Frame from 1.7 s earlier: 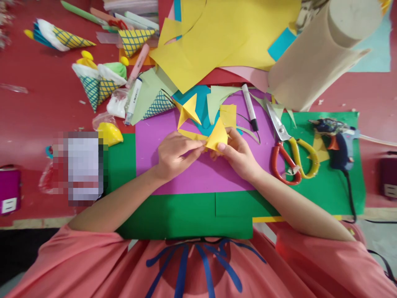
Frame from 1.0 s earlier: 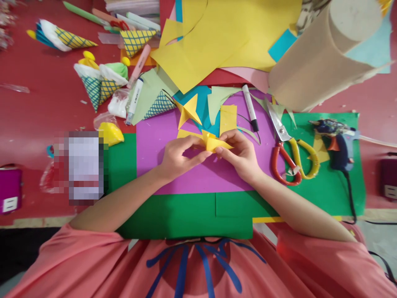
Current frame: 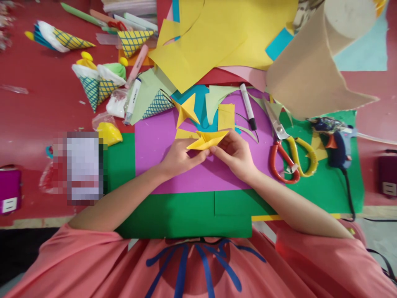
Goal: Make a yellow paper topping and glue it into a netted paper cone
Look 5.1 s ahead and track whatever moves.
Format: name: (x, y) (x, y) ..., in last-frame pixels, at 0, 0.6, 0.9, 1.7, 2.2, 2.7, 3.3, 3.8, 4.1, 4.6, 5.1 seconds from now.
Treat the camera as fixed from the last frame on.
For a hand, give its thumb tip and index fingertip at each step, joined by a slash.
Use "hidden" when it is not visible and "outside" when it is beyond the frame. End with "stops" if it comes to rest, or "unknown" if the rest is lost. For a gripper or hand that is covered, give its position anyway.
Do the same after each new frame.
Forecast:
folded yellow paper triangle: (208, 141) (209, 141) (206, 144) (206, 144) (205, 140) (207, 141) (206, 145) (204, 146) (206, 141) (212, 133) (207, 155)
left hand: (207, 151)/(210, 150) (205, 147)/(203, 130) (206, 146)/(202, 140) (205, 146)/(208, 143) (202, 144)/(209, 146) (200, 143)/(204, 130) (209, 147)/(200, 152) (208, 148)/(206, 151) (213, 153)/(204, 156) (211, 146)/(200, 159) (186, 122)/(182, 110)
right hand: (209, 150)/(212, 140) (212, 145)/(216, 148) (213, 144)/(215, 143) (214, 144)/(220, 141) (218, 142)/(219, 142) (216, 140)/(218, 147) (209, 147)/(214, 152) (210, 147)/(212, 153) (214, 143)/(217, 149) (220, 136)/(223, 145) (217, 149)/(220, 157)

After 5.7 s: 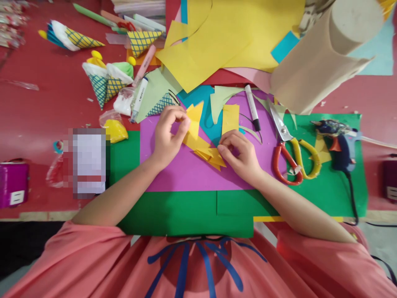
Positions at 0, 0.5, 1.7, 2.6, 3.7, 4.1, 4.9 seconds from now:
folded yellow paper triangle: (193, 120) (211, 145) (213, 139) (211, 139) (215, 143) (215, 143) (212, 147)
left hand: (191, 121)/(188, 125) (210, 151)/(208, 140) (212, 145)/(214, 140) (210, 145)/(208, 121) (212, 143)/(215, 136) (211, 143)/(214, 136) (216, 142)/(209, 146)
right hand: (219, 146)/(226, 154) (213, 152)/(221, 127) (218, 145)/(226, 139) (217, 145)/(215, 147) (222, 135)/(226, 146) (222, 135)/(223, 144) (218, 137)/(224, 148)

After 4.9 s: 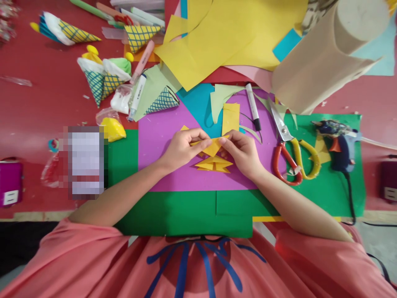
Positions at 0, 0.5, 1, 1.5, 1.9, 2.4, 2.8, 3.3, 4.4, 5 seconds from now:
folded yellow paper triangle: (212, 147) (214, 139) (214, 139) (214, 141) (216, 141) (214, 141) (210, 138) (207, 135) (211, 139) (214, 140)
left hand: (216, 142)/(209, 145) (215, 137)/(207, 141) (215, 137)/(205, 143) (218, 145)/(204, 148) (220, 147)/(205, 150) (217, 146)/(204, 149) (212, 137)/(200, 144) (208, 134)/(198, 141) (212, 144)/(206, 149) (212, 145)/(213, 134)

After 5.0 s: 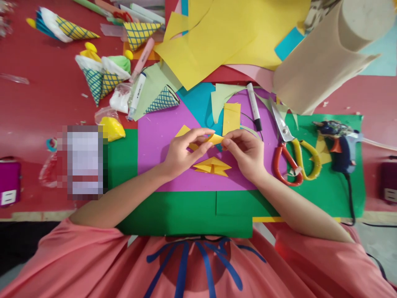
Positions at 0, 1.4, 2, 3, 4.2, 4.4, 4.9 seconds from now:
folded yellow paper triangle: (213, 166) (213, 166) (213, 166) (213, 166) (212, 150) (212, 150) (216, 150)
folded yellow paper triangle: (215, 140) (216, 144) (211, 140) (211, 144) (190, 131) stops
left hand: (212, 145)/(214, 134) (210, 145)/(213, 136) (209, 140)/(205, 144) (209, 141)/(212, 144) (211, 152)/(213, 138) (211, 146)/(211, 142) (218, 146)/(212, 143)
right hand: (223, 139)/(224, 142) (219, 141)/(220, 144) (215, 144)/(216, 149) (216, 145)/(218, 149) (228, 150)/(220, 153) (223, 147)/(219, 140) (222, 139)/(227, 151)

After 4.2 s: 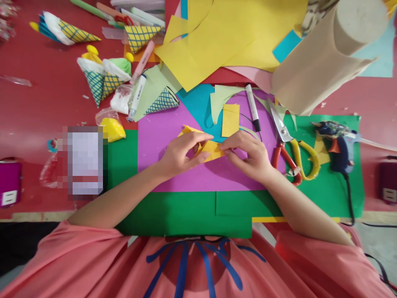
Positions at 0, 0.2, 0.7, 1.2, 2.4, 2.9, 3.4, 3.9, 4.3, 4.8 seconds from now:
folded yellow paper triangle: (211, 151) (211, 150) (215, 151) (215, 147) (211, 160) (214, 148) (218, 150) (213, 153) (212, 153) (215, 147)
left hand: (210, 153)/(212, 139) (211, 146)/(211, 142) (217, 147)/(211, 144) (213, 139)/(206, 151) (211, 143)/(200, 153) (214, 146)/(206, 157) (215, 155)/(209, 164) (213, 155)/(208, 157) (219, 153)/(209, 157) (217, 147)/(208, 146)
right hand: (227, 150)/(219, 154) (222, 147)/(219, 141) (221, 139)/(226, 151) (211, 152)/(225, 155) (212, 157)/(220, 162) (214, 148)/(219, 155) (219, 145)/(222, 150) (214, 154)/(214, 155) (215, 157)/(216, 155) (218, 151)/(220, 150)

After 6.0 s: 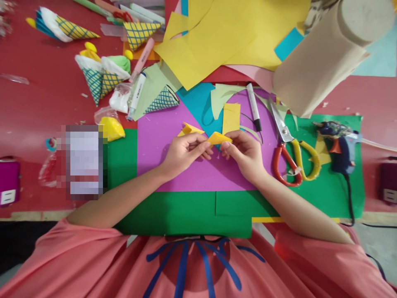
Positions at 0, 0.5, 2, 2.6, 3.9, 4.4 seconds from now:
folded yellow paper triangle: (218, 139) (219, 144) (215, 150) (212, 148) stops
left hand: (213, 143)/(209, 147) (209, 149)/(217, 142) (217, 159)/(220, 147) (217, 155)/(218, 143) (210, 143)/(212, 143) (214, 143)/(208, 149)
right hand: (221, 143)/(223, 141) (218, 149)/(220, 143) stops

